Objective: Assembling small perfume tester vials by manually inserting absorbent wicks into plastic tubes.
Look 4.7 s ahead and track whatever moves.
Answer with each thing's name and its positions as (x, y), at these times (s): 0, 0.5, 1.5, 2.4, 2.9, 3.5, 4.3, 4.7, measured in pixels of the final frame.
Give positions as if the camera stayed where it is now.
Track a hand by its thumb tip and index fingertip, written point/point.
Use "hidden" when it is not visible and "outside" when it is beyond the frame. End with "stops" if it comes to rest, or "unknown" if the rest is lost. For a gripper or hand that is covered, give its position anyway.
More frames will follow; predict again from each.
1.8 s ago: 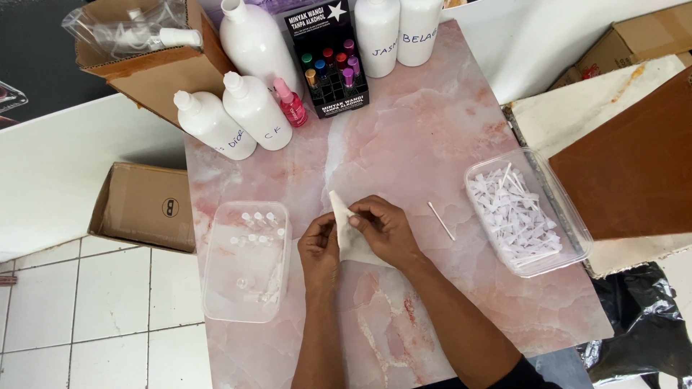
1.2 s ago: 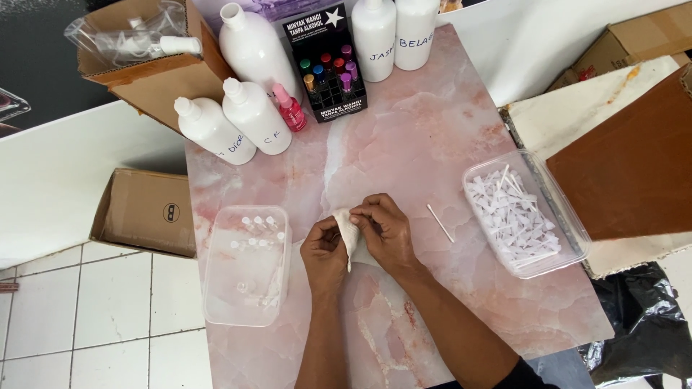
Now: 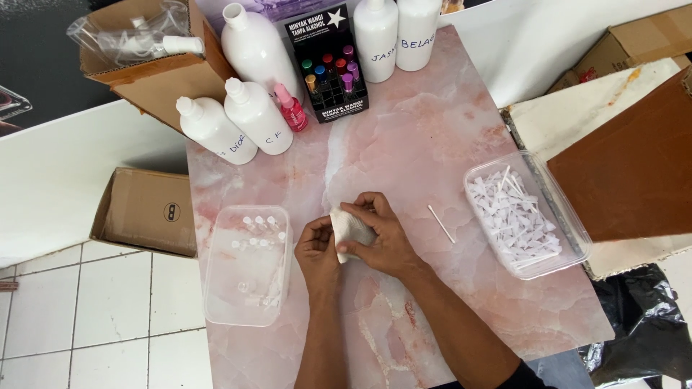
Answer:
cream cloth: (347, 231) (340, 222) (358, 241) (354, 236) (356, 237) (339, 232) (344, 222) (347, 221)
left hand: (343, 228)/(334, 220) (337, 224)/(331, 220) (350, 226)/(350, 222) (344, 225)/(343, 210) (360, 230)/(353, 229) (336, 224)/(332, 215) (336, 220)/(329, 214) (341, 223)/(341, 212)
right hand: (339, 246)/(343, 205) (353, 232)/(340, 202) (357, 218)/(353, 218) (355, 219)/(347, 210) (359, 217)/(353, 217) (346, 227)/(335, 219) (345, 223)/(341, 224) (347, 221)/(342, 219)

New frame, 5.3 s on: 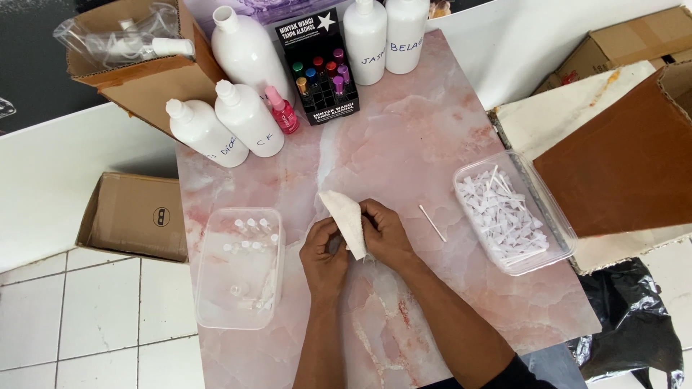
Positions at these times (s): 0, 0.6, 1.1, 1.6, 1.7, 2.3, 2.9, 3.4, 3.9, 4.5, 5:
cream cloth: (346, 219) (332, 238) (359, 258) (325, 334) (327, 308) (329, 293) (332, 285) (332, 292) (327, 289) (323, 283) (326, 288)
small clear vial: hidden hidden (326, 258) hidden hidden hidden hidden hidden hidden (329, 288) (335, 279)
left hand: (347, 234)/(348, 221) (336, 238)/(327, 223) (332, 262)/(324, 246) (352, 274)/(327, 253) (352, 276)/(328, 254) (348, 276)/(327, 255) (346, 268)/(328, 252) (348, 280)/(336, 265) (346, 272)/(341, 261) (336, 285)/(327, 273) (348, 280)/(340, 268)
right hand: (359, 215)/(346, 218) (337, 247)/(333, 235) (361, 230)/(359, 220) (332, 276)/(338, 271) (342, 261)/(351, 263) (350, 283)/(343, 264) (361, 274)/(345, 264) (350, 272)/(344, 255) (348, 285)/(338, 257) (351, 294)/(334, 268) (354, 276)/(341, 267)

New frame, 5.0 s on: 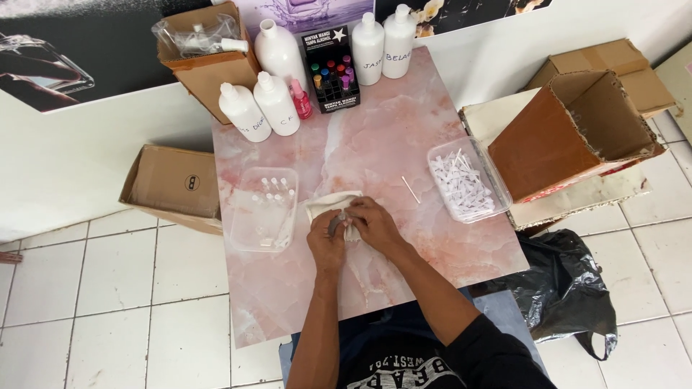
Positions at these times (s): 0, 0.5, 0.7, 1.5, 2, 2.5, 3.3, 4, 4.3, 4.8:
white cotton swab: (411, 189) (411, 189) (411, 189) (411, 189) (411, 189) (411, 189) (358, 221) (358, 218) (352, 221) (346, 222)
left hand: (346, 221)/(342, 211) (339, 225)/(340, 210) (325, 229)/(327, 208) (327, 230)/(331, 210) (342, 227)/(341, 215) stops
right hand: (351, 219)/(342, 211) (342, 219)/(339, 209) (337, 220)/(333, 214) (343, 224)/(341, 217) (345, 223)/(337, 206) (393, 198)/(395, 184) (365, 218)/(362, 221) (367, 216)/(364, 218) (359, 218)/(356, 219) (360, 218)/(353, 221)

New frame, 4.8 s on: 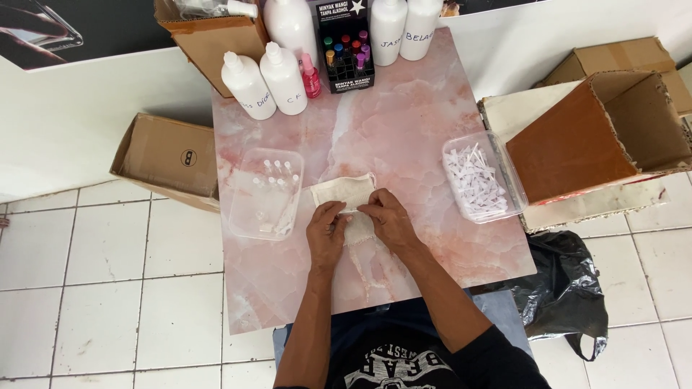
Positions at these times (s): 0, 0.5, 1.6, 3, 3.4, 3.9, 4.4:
left hand: (350, 215)/(346, 204) (346, 213)/(340, 199) (337, 204)/(332, 193) (351, 216)/(346, 205) (350, 214)/(345, 202) (341, 207)/(344, 206) (353, 217)/(357, 202)

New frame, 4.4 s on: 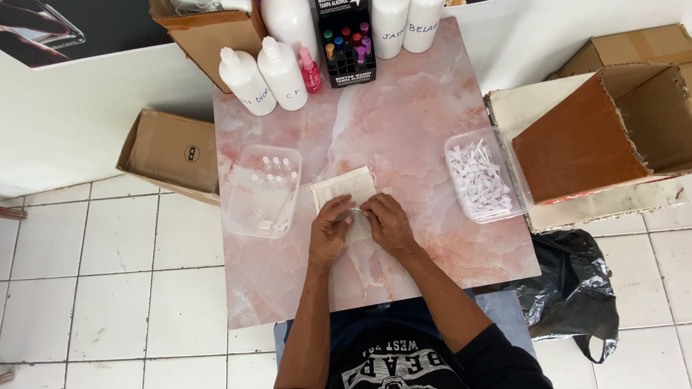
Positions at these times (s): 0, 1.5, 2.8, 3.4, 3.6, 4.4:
left hand: (351, 216)/(355, 201) (342, 204)/(351, 206) (352, 203)/(351, 225) (344, 211)/(348, 203) (344, 204)/(350, 218) (339, 203)/(349, 211)

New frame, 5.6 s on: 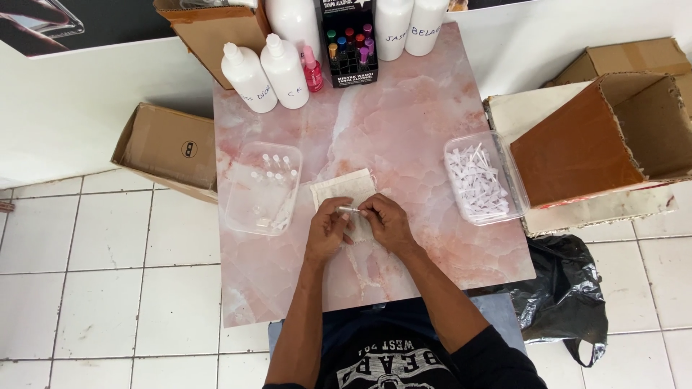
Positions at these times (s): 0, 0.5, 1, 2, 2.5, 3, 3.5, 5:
white cotton swab: (354, 210) (370, 191) (381, 187) stops
left hand: (346, 213)/(351, 201) (335, 206)/(332, 201) (352, 218)/(344, 205) (354, 221)/(337, 199) (421, 238)/(421, 233) (472, 196)/(471, 175) (465, 195)/(466, 175) (318, 219)/(304, 200)
right hand: (362, 208)/(359, 212) (379, 198)/(376, 196) (391, 201)/(385, 199) (386, 203)/(383, 202) (409, 224)/(404, 222) (478, 175)/(473, 170) (469, 176)/(464, 168) (351, 199)/(354, 191)

